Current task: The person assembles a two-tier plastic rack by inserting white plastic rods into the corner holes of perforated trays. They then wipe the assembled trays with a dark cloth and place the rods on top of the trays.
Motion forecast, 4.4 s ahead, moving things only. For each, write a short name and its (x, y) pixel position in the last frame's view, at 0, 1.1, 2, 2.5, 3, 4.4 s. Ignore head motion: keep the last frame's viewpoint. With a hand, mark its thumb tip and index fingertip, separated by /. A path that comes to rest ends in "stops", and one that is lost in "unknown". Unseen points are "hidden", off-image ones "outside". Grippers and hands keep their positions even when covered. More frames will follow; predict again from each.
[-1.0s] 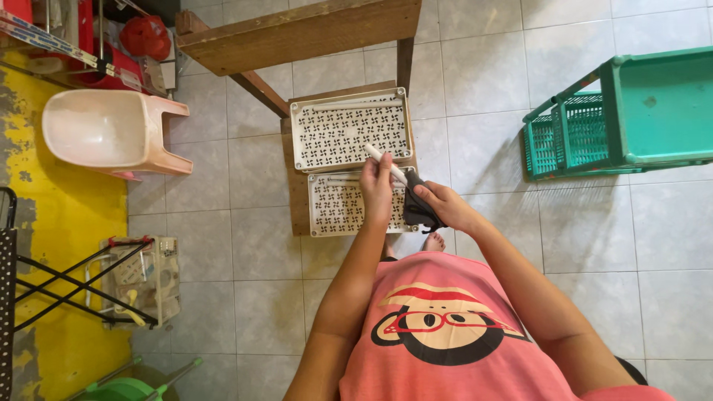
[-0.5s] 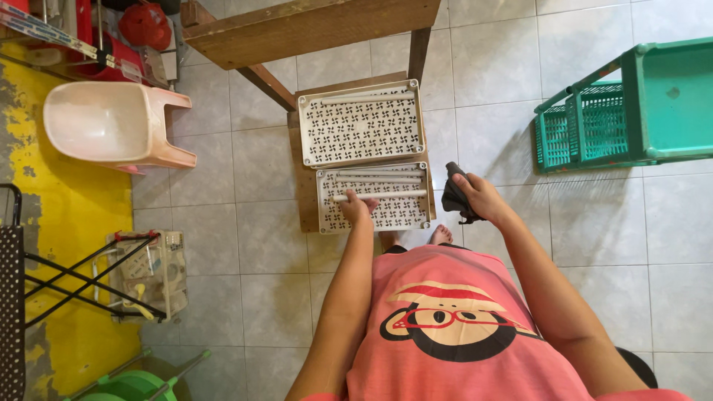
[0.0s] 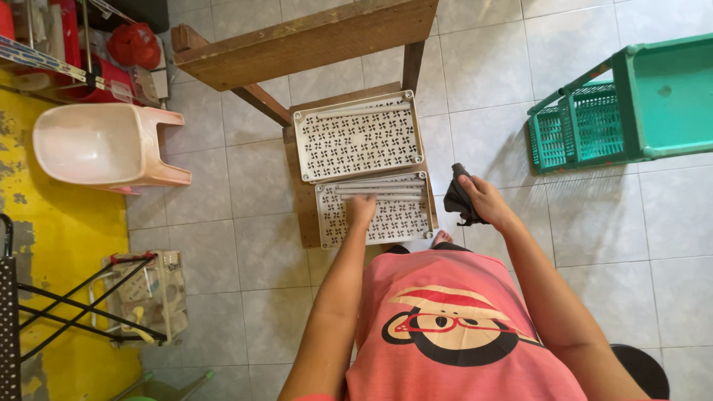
dark cloth: (460, 197) (454, 158) (463, 156) (453, 178) (440, 193) (436, 215)
white plastic rod: (362, 110) (434, 142) (453, 186) (460, 224) (467, 207) (396, 193)
left hand: (376, 192)/(369, 203) (433, 157)/(428, 149) (464, 181)/(458, 177) (444, 162)/(436, 160) (432, 143)/(423, 147) (370, 174)/(371, 182)
right hand: (461, 176)/(461, 191) (482, 156)/(460, 148) (474, 146)/(464, 142) (463, 158)/(446, 167) (445, 170)/(433, 182) (425, 214)/(433, 211)

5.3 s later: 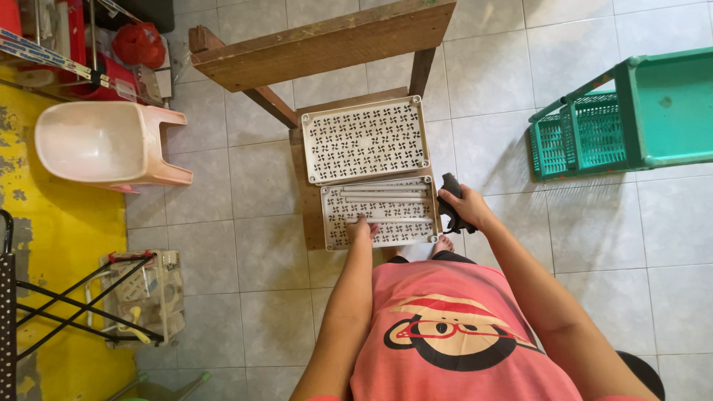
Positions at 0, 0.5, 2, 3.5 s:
dark cloth: (452, 205) (442, 195) (468, 185) (428, 179)
white perforated tray: (365, 140) (365, 140) (373, 153) (432, 174)
left hand: (362, 208)/(366, 213) (363, 214)/(371, 229) (363, 183)/(370, 183) (383, 179)/(389, 175)
right hand: (441, 191)/(448, 197) (432, 181)/(442, 189) (471, 170)/(480, 167) (410, 214)/(398, 198)

